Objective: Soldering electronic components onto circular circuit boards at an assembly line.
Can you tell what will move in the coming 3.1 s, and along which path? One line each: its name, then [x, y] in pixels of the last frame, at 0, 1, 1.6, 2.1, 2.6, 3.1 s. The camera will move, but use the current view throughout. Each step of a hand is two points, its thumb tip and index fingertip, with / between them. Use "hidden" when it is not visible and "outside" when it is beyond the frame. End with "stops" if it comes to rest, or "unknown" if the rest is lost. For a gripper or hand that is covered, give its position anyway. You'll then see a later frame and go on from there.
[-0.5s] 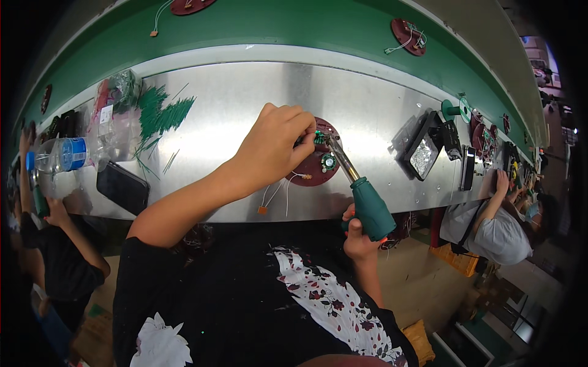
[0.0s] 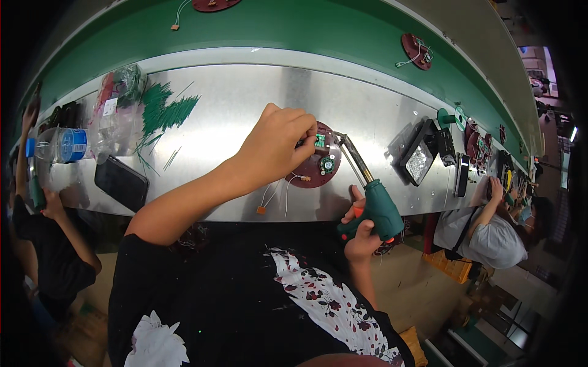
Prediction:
green soldering gun: [379, 207] [392, 198] [384, 199] [374, 200] [385, 203] [394, 201]
left hand: [311, 140]/[309, 137] [321, 131]/[319, 126] [314, 142]/[307, 140] stops
right hand: [365, 222]/[358, 199] [389, 211]/[367, 193] [379, 214]/[369, 185] [364, 213]/[369, 181] [377, 219]/[364, 192] [392, 217]/[370, 193]

